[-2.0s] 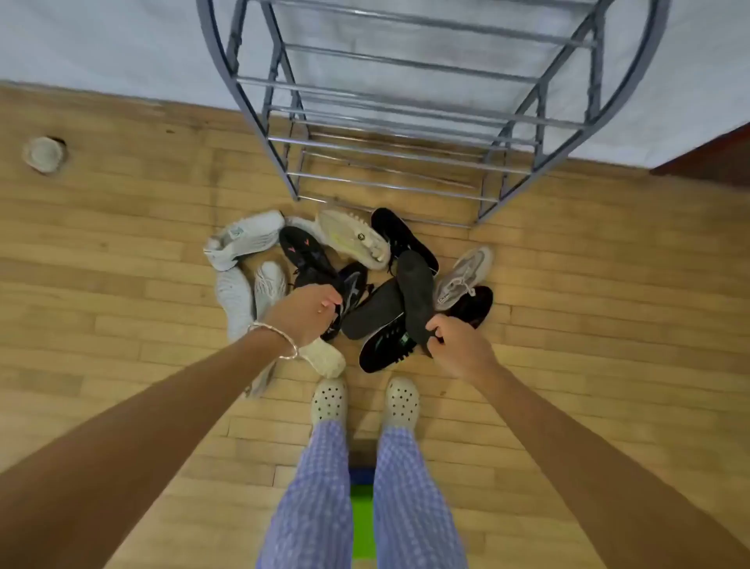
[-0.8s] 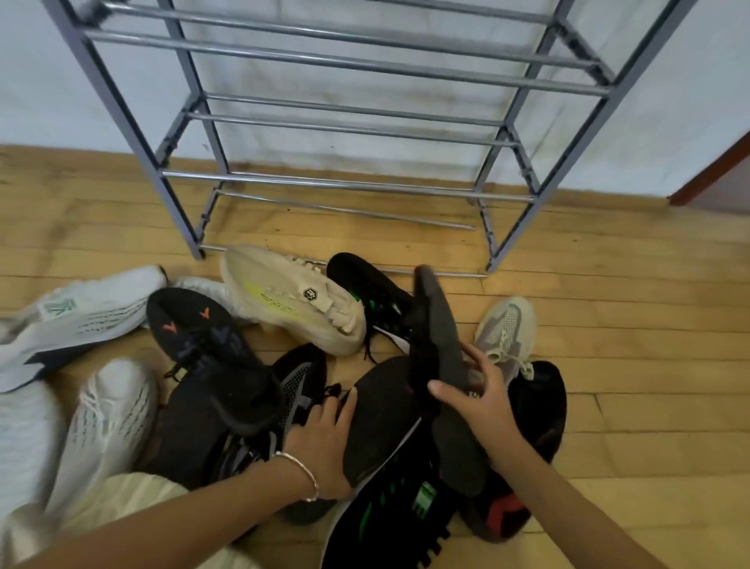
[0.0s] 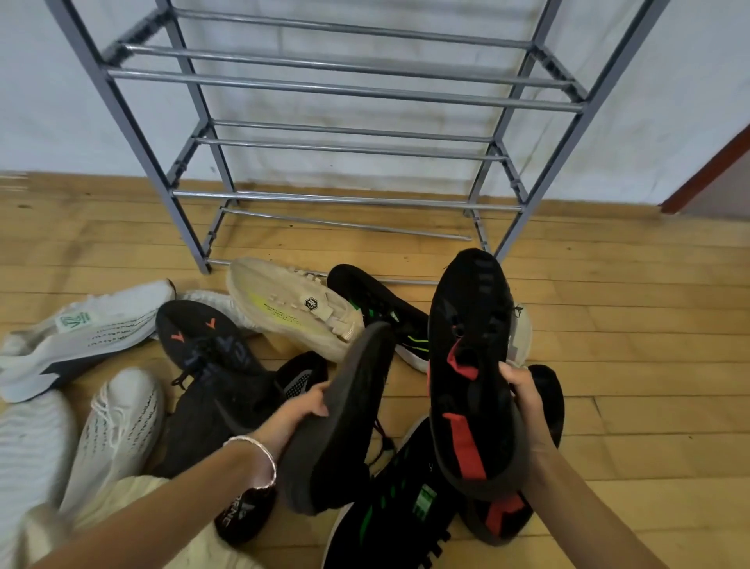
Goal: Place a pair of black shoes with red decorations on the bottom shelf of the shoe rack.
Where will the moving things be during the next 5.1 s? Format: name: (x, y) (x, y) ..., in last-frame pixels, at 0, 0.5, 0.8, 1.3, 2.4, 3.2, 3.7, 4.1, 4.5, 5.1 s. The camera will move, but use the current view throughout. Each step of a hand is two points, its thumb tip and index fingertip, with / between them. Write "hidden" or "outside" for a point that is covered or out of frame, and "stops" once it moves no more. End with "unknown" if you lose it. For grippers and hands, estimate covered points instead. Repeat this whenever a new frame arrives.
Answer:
black shoe with red heel tab: (473, 373) (477, 377) (477, 381) (481, 393) (445, 405) (431, 390) (422, 364) (399, 325) (399, 273) (404, 233)
black shoe with red heel tab: (541, 434) (541, 434) (541, 434) (541, 434) (541, 434) (514, 451) (523, 382) (464, 327) (452, 277) (444, 237)
black shoe with orange V marks: (340, 417) (341, 401) (344, 368) (349, 401) (353, 436) stops
left hand: (346, 433)/(346, 404) (322, 405)/(344, 404) (334, 376)/(363, 369) (329, 427)/(344, 396) (443, 432)/(441, 407) (427, 421)/(430, 391) (419, 395)/(419, 362) (401, 349)/(399, 319) (395, 286)/(399, 277) (402, 248)/(395, 230)
right hand: (491, 373)/(444, 361) (494, 371)/(460, 363) (489, 375)/(440, 362) (495, 392)/(452, 373) (462, 412)/(440, 407) (525, 452)/(527, 449) (541, 366)/(537, 361) (474, 314)/(471, 306) (460, 279)/(453, 278) (459, 244)/(458, 231)

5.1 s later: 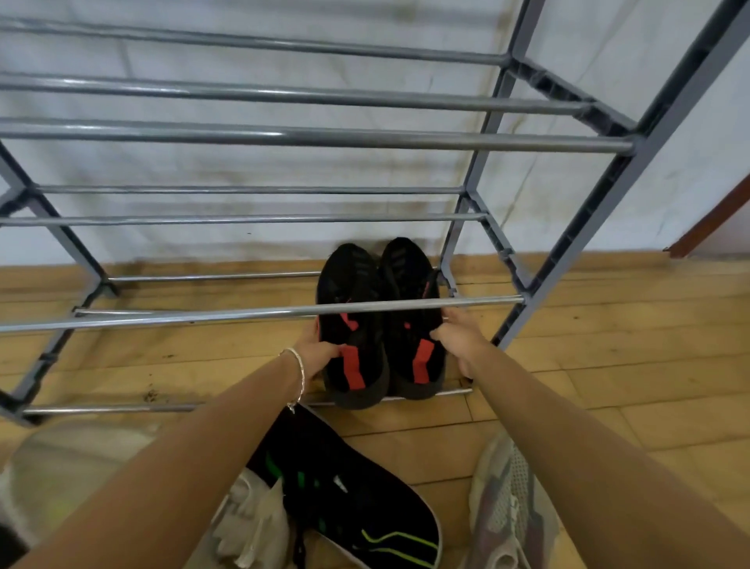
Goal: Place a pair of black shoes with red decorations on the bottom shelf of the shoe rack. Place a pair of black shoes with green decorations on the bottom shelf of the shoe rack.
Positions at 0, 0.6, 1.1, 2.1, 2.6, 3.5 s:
left hand: (350, 350)/(340, 320) (341, 356)/(330, 316) (318, 374)/(321, 342) outside outside outside
right hand: (433, 332)/(429, 311) (426, 329)/(434, 301) (419, 362)/(411, 346) outside outside outside

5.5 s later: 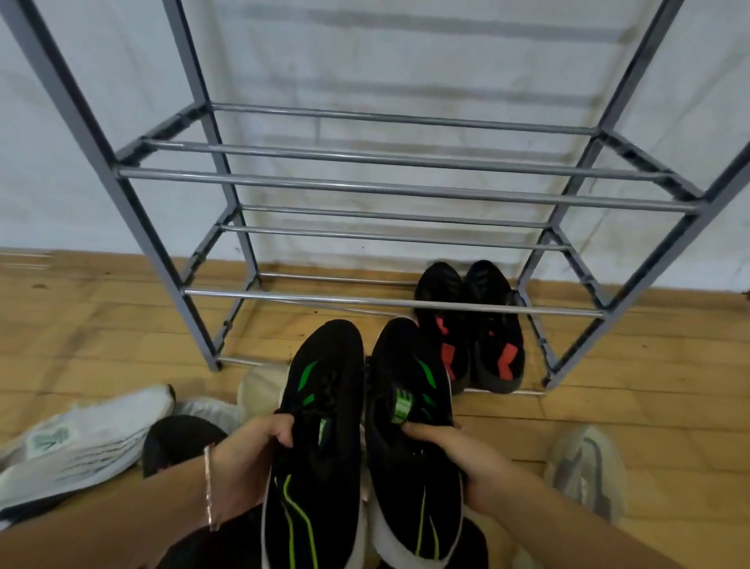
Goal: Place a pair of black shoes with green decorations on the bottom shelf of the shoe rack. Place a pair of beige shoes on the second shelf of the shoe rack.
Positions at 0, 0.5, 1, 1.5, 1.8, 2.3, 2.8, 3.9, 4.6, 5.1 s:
black shoe with green stripes: (316, 446) (309, 337) (294, 316) (292, 319) stops
black shoe with green stripes: (414, 440) (371, 329) (349, 318) (344, 324) stops
beige sneaker with black badge: (262, 393) (262, 393) (262, 393) (262, 393) (262, 393) (316, 441) (422, 447) (141, 564) (69, 515) outside
left hand: (299, 456)/(322, 448) (291, 329)/(306, 327) (286, 301)/(289, 293) (275, 312)/(267, 309) (273, 301)/(256, 305) (285, 310)/(280, 289) (452, 496)/(441, 460) outside outside outside
right hand: (397, 434)/(399, 425) (364, 328)/(363, 330) (353, 334)/(362, 317) (346, 347)/(357, 327) (356, 330)/(369, 312) (317, 474)/(330, 444) (413, 480)/(412, 448) outside outside outside

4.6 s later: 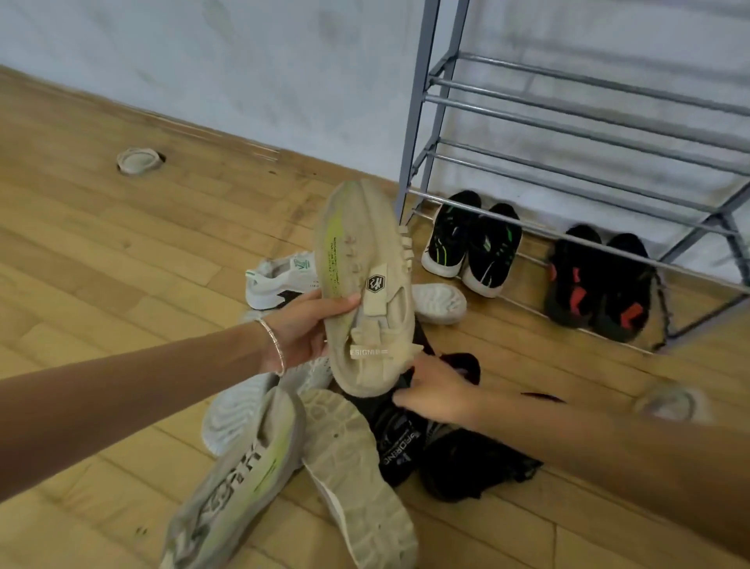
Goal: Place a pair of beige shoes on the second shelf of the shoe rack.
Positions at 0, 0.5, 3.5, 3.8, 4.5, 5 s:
beige sneaker with black badge: (364, 287) (332, 309) hidden hidden (344, 321) (424, 320)
beige sneaker with yellow stripe: (234, 481) (234, 481) (222, 511) (220, 508) (473, 333) (522, 338)
left hand: (367, 303)/(375, 298) (327, 330)/(338, 326) unknown
right hand: (390, 395)/(396, 373) (214, 501)/(269, 498) (225, 517)/(249, 513) (227, 511)/(234, 509) (480, 352)/(469, 330) (520, 357)/(502, 332)

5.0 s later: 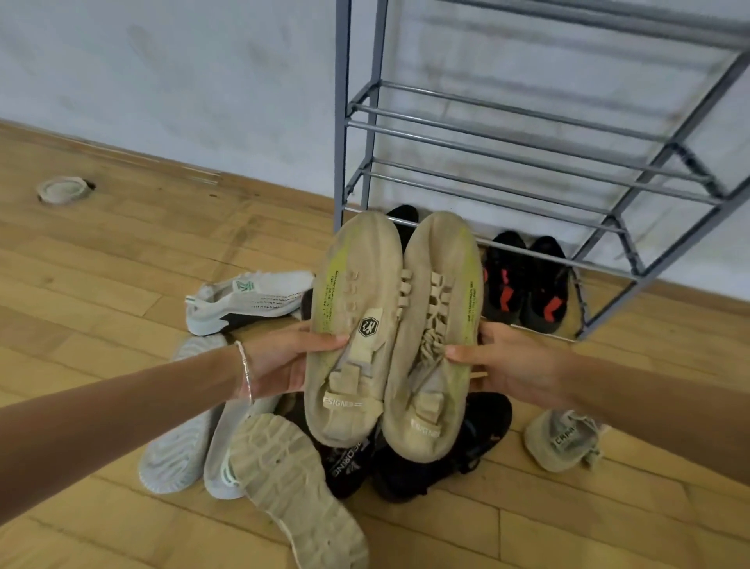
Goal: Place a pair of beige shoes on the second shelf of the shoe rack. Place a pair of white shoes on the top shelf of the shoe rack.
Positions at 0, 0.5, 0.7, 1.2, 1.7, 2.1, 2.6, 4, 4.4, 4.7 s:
beige sneaker with black badge: (354, 328) (383, 311) (388, 315) (387, 260) (388, 183) (381, 190) (394, 174) (390, 181) stops
beige sneaker with yellow stripe: (432, 336) (469, 319) (472, 320) (453, 251) (439, 183) (432, 192) stops
white perforated sneaker: (232, 446) (232, 446) (232, 446) (232, 446) (232, 446) (232, 446) (232, 446) (255, 393) (256, 392) (262, 385)
left hand: (352, 347)/(366, 344) (394, 344)/(404, 331) (397, 343)/(410, 330) (405, 258)/(393, 243) (395, 177)/(392, 181) (388, 179)/(376, 178) (401, 196)/(408, 181) (276, 399)/(219, 368) (280, 403)/(238, 400) (282, 398)/(253, 373)
right hand: (439, 354)/(425, 333) (467, 333)/(450, 320) (483, 353)/(455, 321) (459, 264)/(466, 244) (444, 191)/(440, 185) (437, 196)/(444, 195) (477, 202)/(484, 190) (439, 372)/(426, 361) (418, 416)/(403, 411) (423, 411)/(407, 408)

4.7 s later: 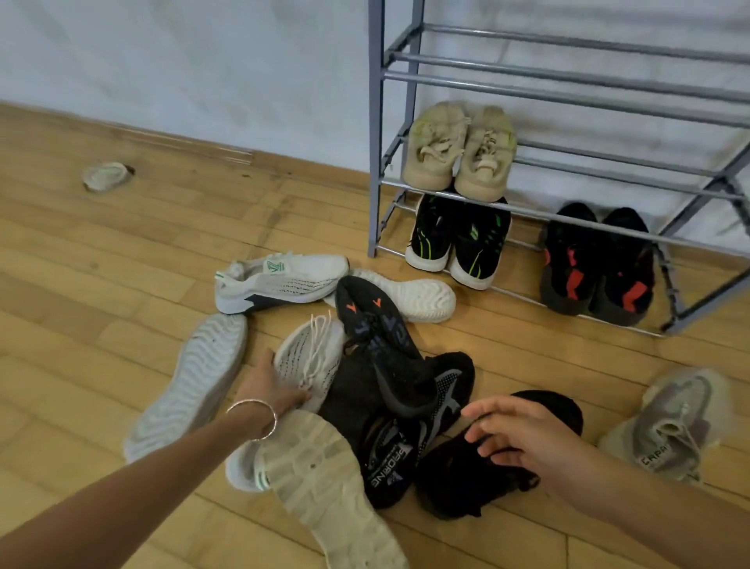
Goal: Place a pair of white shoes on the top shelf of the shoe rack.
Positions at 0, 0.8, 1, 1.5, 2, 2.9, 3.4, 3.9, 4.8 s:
white perforated sneaker: (293, 381) (234, 284) (249, 285) (276, 277) (298, 310) (307, 329) hidden hidden (398, 356)
white sneaker with black heel label: (408, 298) (408, 298) (408, 298) (408, 298) (404, 298) (456, 289) hidden hidden (497, 337)
black shoe with orange V marks: (384, 344) (384, 344) (384, 344) (384, 344) (384, 344) (400, 319) (463, 322) stops
left hand: (316, 394)/(285, 366) (242, 276)/(235, 255) (254, 280)/(239, 256) (282, 270)/(265, 243) (300, 288)/(296, 277) (310, 297)/(305, 287) unknown
right hand: (478, 422)/(459, 419) (497, 333)/(484, 331) (478, 317)/(464, 317) (441, 285)/(430, 285) (423, 298)/(417, 275) (436, 313)/(450, 276) unknown

